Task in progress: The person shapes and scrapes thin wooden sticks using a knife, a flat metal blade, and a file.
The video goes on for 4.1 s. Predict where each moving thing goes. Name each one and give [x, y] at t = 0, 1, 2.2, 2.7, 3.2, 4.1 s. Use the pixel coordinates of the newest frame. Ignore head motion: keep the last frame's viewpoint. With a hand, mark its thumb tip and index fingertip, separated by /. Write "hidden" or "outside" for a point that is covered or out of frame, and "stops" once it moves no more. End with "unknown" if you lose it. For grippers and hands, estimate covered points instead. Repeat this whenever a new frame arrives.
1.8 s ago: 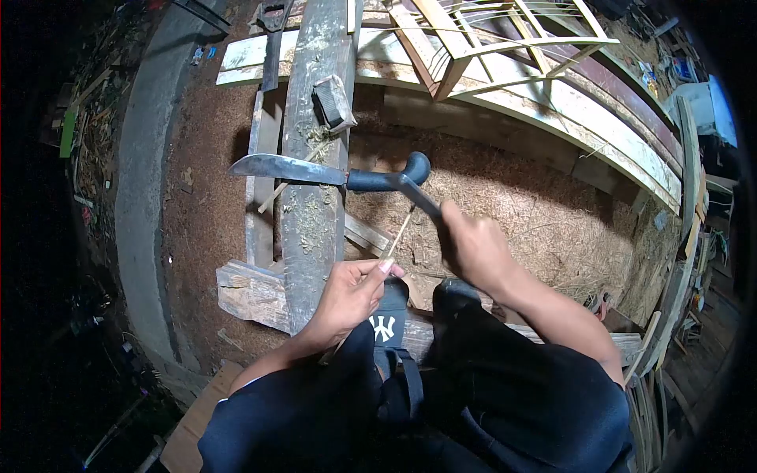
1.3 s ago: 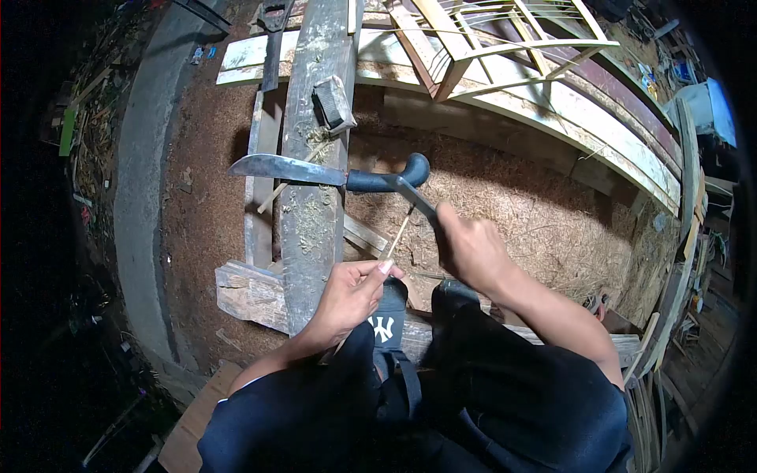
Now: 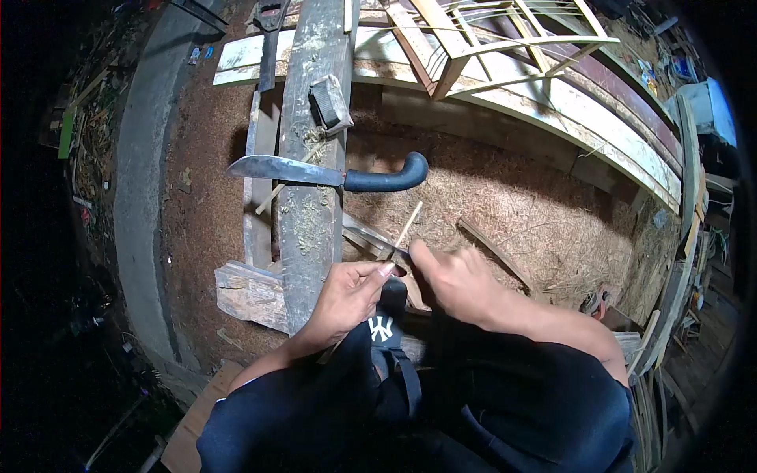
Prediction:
small steel cleaver with a hole in the blade: [405, 254] [404, 257] [402, 256] [477, 200] [460, 217] [421, 248]
left hand: [390, 268]/[401, 277] [387, 264]/[400, 282] [389, 270]/[399, 287] [379, 268]/[394, 290] [377, 265]/[394, 297] [389, 269]/[402, 272]
right hand: [432, 268]/[423, 255] [431, 269]/[419, 253] [433, 273]/[423, 257] [469, 196]/[470, 194] [453, 226]/[447, 219] [441, 265]/[435, 250]

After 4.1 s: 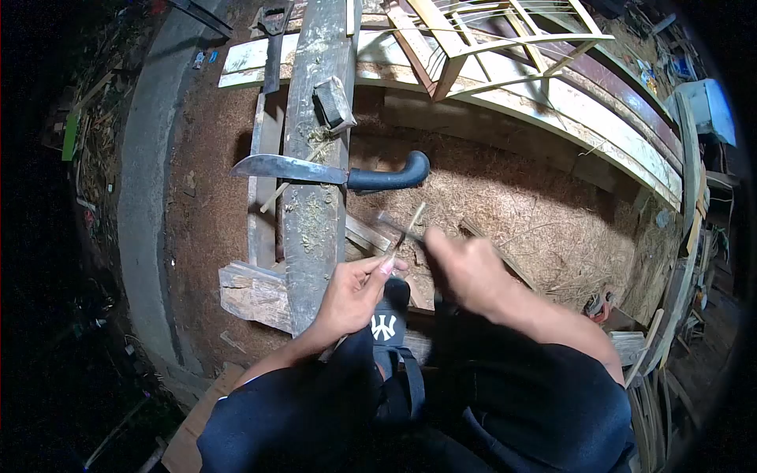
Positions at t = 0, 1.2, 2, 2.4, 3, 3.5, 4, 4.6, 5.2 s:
thin bamboo stick: [389, 259] [379, 254] [377, 283] [382, 289] [394, 282] [409, 284] [387, 267] [421, 274] [400, 307]
small steel cleaver with a hole in the blade: [422, 241] [494, 213] [401, 254] [408, 262] [423, 264] [513, 204] [439, 263] [418, 293] [437, 295]
left hand: [391, 263]/[404, 267] [373, 249]/[395, 270] [381, 267]/[386, 235] [387, 276]/[375, 309] [395, 280]/[398, 295] [391, 304]/[412, 278] [392, 268]/[407, 274] [392, 314]/[401, 301] [401, 309]/[408, 315]
right hand: [442, 258]/[436, 243] [495, 197]/[484, 203] [419, 285]/[401, 248] [423, 291]/[406, 256] [435, 295]/[423, 258] [504, 227]/[515, 193] [444, 281]/[432, 279] [422, 295]/[427, 318] [439, 299]/[432, 311]

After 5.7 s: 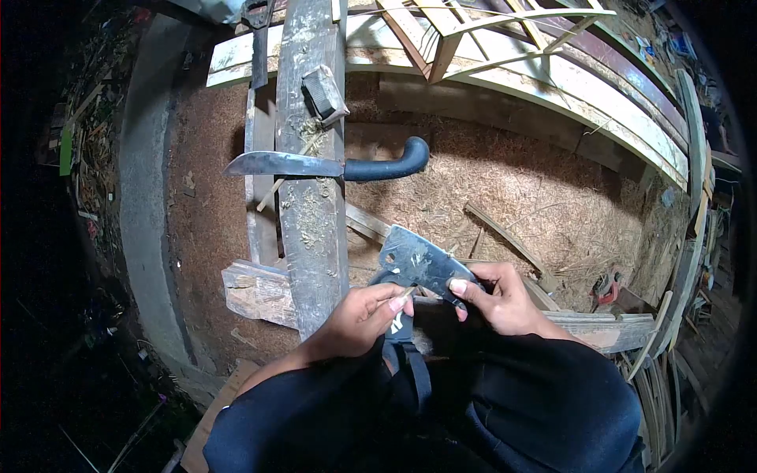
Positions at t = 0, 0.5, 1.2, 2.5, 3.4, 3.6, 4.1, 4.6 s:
thin bamboo stick: [402, 296] [381, 292] [426, 269] [431, 274] [433, 269] [395, 301] [406, 302] [404, 297]
small steel cleaver with a hole in the blade: [451, 277] [511, 249] [420, 290] [437, 298] [429, 292] [436, 288] [447, 291] [450, 285]
left hand: [403, 301]/[411, 315] [376, 306]/[385, 319] [396, 310]/[405, 304] [398, 312]/[405, 316] [404, 300]/[415, 292] [402, 302]/[415, 300] [409, 304]/[420, 307] [402, 302]/[413, 316]
right hand: [451, 285]/[452, 300] [511, 255]/[503, 268] [421, 290]/[426, 311] [439, 298]/[436, 312] [430, 293]/[431, 311] [437, 288]/[436, 307] [448, 292]/[445, 306] [450, 288]/[445, 301]

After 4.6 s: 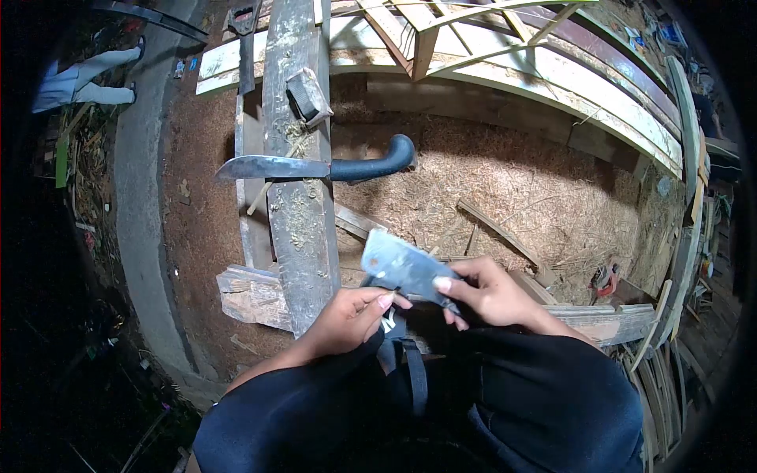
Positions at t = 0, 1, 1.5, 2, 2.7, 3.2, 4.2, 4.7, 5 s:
thin bamboo stick: [392, 294] [392, 296] [416, 268] [390, 290] [411, 271] [387, 291] [414, 268] [409, 267] [388, 279]
small steel cleaver with a hole in the blade: [438, 280] [485, 222] [419, 291] [436, 269] [416, 296] [480, 241] [431, 294] [420, 293] [446, 267]
left hand: [389, 300]/[401, 314] [388, 303]/[396, 318] [386, 300]/[401, 294] [388, 299]/[392, 320] [380, 316]/[384, 294] [383, 305]/[384, 320] [391, 304]/[392, 310] [388, 301]/[387, 298] [389, 287]/[401, 290]
right hand: [437, 283]/[433, 297] [487, 225]/[476, 240] [419, 291]/[415, 304] [439, 273]/[435, 286] [417, 296]/[415, 305] [481, 243]/[469, 253] [430, 297]/[429, 304] [421, 293]/[420, 302] [443, 269]/[443, 286]

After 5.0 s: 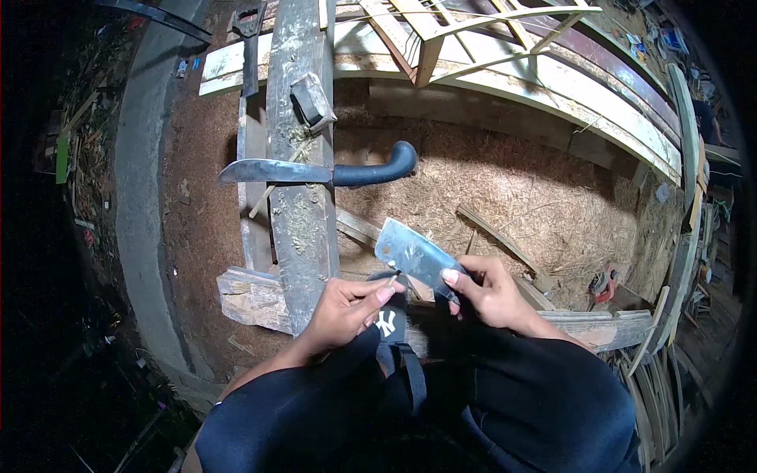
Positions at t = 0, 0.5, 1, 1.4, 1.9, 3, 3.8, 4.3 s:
thin bamboo stick: [389, 285] [380, 304] [384, 295] [383, 296] [410, 272] [410, 267] [383, 285] [363, 277]
small steel cleaver with a hole in the blade: [446, 273] [436, 291] [435, 278] [434, 283] [419, 297] [424, 293] [467, 237] [411, 255]
left hand: [390, 292]/[401, 295] [386, 301]/[384, 314] [386, 300]/[393, 311] [388, 293]/[400, 305] [388, 302]/[391, 297] [389, 296]/[388, 309] [383, 287]/[398, 299] [368, 269]/[372, 266]
right hand: [444, 275]/[443, 292] [437, 290]/[436, 304] [436, 281]/[433, 293] [433, 286]/[431, 297] [419, 300]/[419, 309] [425, 293]/[427, 304] [468, 245]/[478, 200] [412, 283]/[394, 238]

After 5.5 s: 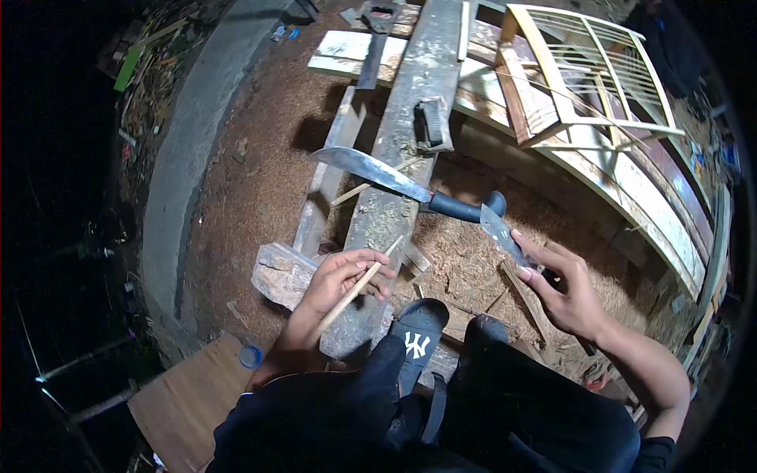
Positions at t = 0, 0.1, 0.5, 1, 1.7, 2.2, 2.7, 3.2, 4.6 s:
thin bamboo stick: [355, 290] [340, 276] [310, 239] [314, 271] [322, 280] [314, 261] [313, 250] [305, 263] [308, 271]
small steel cleaver with a hole in the blade: [525, 260] [509, 260] [457, 268] [396, 259] [405, 254] [409, 254] [413, 257] [385, 260] [380, 252]
left hand: [371, 266]/[385, 255] [364, 267]/[373, 255] [346, 231]/[353, 230] [357, 245]/[358, 237] [356, 249]/[360, 245] [341, 244]/[347, 231] [320, 245]/[316, 229] [329, 247]/[329, 241] [334, 247]/[337, 245]
right hand: [523, 276]/[518, 234] [512, 279]/[503, 235] [456, 281]/[449, 258] [393, 269]/[389, 241] [404, 266]/[401, 241] [407, 259]/[403, 238] [412, 264]/[409, 243] [387, 264]/[380, 237] [384, 259]/[376, 236]

